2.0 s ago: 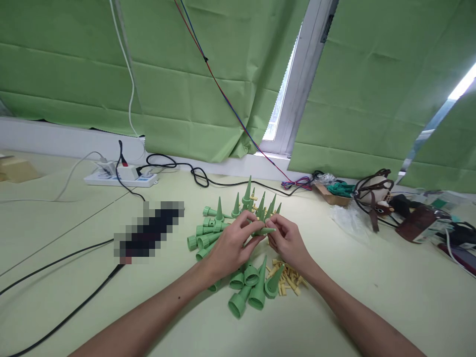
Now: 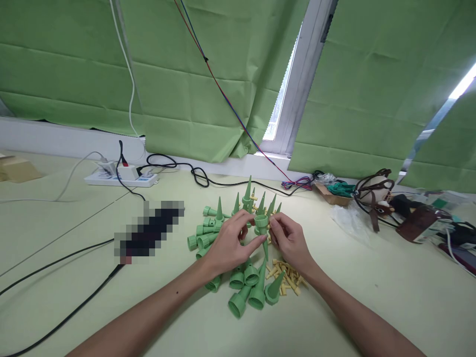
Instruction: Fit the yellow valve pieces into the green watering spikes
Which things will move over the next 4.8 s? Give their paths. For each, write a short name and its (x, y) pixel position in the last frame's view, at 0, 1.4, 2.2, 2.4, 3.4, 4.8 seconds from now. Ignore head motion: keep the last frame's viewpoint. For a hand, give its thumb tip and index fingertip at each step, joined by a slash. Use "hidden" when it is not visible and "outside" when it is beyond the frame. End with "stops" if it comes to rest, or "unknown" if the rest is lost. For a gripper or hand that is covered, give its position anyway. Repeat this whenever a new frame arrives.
green watering spike: (263, 231) (260, 225) (260, 226) (264, 221) (262, 227) (260, 227)
left hand: (266, 236)/(261, 223) (264, 228)/(256, 237) (260, 232)/(262, 222) (260, 226)/(257, 225) (261, 235)/(260, 227) (262, 237)/(260, 233)

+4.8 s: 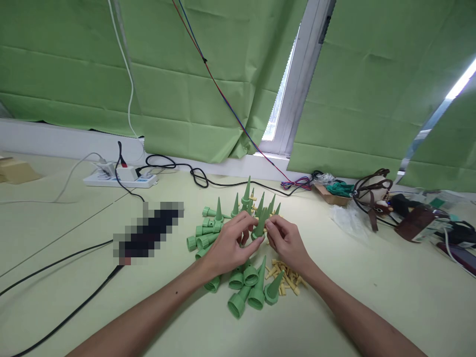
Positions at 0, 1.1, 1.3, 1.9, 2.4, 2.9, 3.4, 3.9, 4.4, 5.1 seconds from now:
yellow valve piece: hidden (267, 228) (267, 228) (269, 228) (264, 227) (264, 228) (264, 228) (264, 229) (262, 228) (258, 233)
left hand: (262, 238)/(259, 233) (265, 232)/(253, 239) (264, 237)/(258, 231) (258, 228)/(255, 242) (262, 228)/(256, 238) (260, 235)/(265, 232) (259, 231)/(258, 218) (260, 231)/(265, 234) (261, 224)/(257, 233) (260, 225)/(257, 241)
right hand: (268, 223)/(269, 235) (270, 222)/(269, 231) (269, 221)/(269, 234) (270, 220)/(270, 232) (267, 223)/(267, 234) (266, 222)/(267, 234) (270, 218)/(270, 229) (266, 224)/(266, 233) (260, 230)/(265, 236) (253, 241)/(264, 244)

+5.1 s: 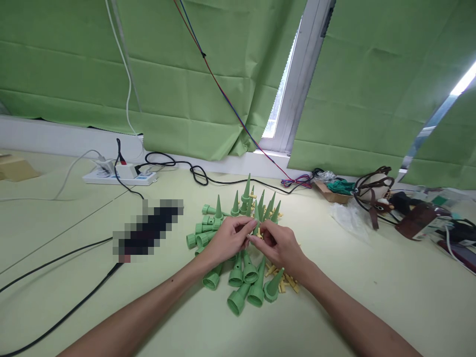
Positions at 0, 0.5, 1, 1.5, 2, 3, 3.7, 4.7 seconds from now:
green watering spike: (257, 222) (256, 223) (256, 223) (256, 223) (250, 228) (249, 219) (247, 211) (247, 211)
yellow valve piece: (258, 231) (258, 233) (257, 233) (257, 232) (256, 228) (254, 221) (254, 217) (254, 217)
left hand: (259, 223)/(257, 238) (260, 224)/(256, 240) (259, 222)/(255, 238) (259, 222)/(256, 233) (257, 229)/(257, 231) (253, 224)/(253, 219) (252, 218)/(249, 218) (256, 225)/(254, 234)
right hand: (252, 239)/(263, 242) (252, 239)/(264, 244) (251, 238)/(264, 243) (250, 238)/(263, 241) (265, 222)/(270, 236) (271, 233)/(270, 235) (269, 236)/(270, 233) (278, 257)/(279, 261)

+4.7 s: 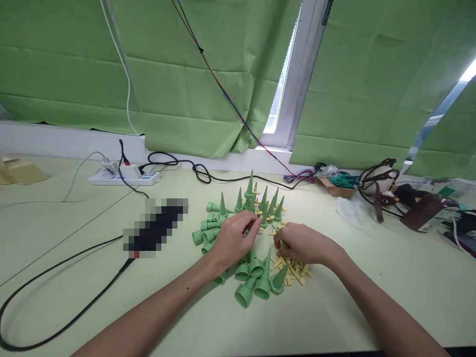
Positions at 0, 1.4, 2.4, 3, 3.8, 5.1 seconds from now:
green watering spike: (248, 227) (253, 230) (249, 224) (248, 223) (252, 216) (254, 230)
left hand: (261, 220)/(259, 229) (259, 227)/(261, 232) (256, 223)/(254, 220) (256, 220)/(251, 225) (260, 219)/(260, 217) (263, 229)/(268, 229)
right hand: (283, 251)/(284, 254) (267, 226)/(265, 229) (271, 219)/(269, 222) (271, 220)/(268, 221) (271, 219)/(267, 220) (268, 218)/(279, 235)

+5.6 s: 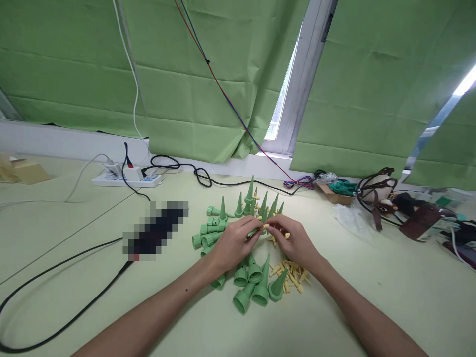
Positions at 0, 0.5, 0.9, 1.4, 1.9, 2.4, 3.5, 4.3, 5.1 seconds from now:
right hand: (269, 226)/(265, 228) (269, 224)/(278, 241) (269, 226)/(265, 226) (269, 224)/(280, 240) (269, 227)/(264, 228) (268, 224)/(276, 241) (268, 225)/(278, 241) (269, 225)/(274, 239) (268, 226)/(279, 240)

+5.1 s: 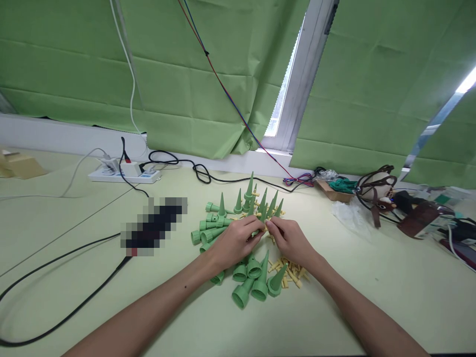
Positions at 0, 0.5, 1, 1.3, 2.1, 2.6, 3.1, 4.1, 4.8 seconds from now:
right hand: (267, 223)/(278, 236) (268, 225)/(268, 233) (268, 225)/(269, 234) (267, 224)/(276, 236) (268, 225)/(265, 229) (268, 225)/(271, 235) (268, 224)/(267, 233) (267, 224)/(278, 238) (268, 221)/(279, 235)

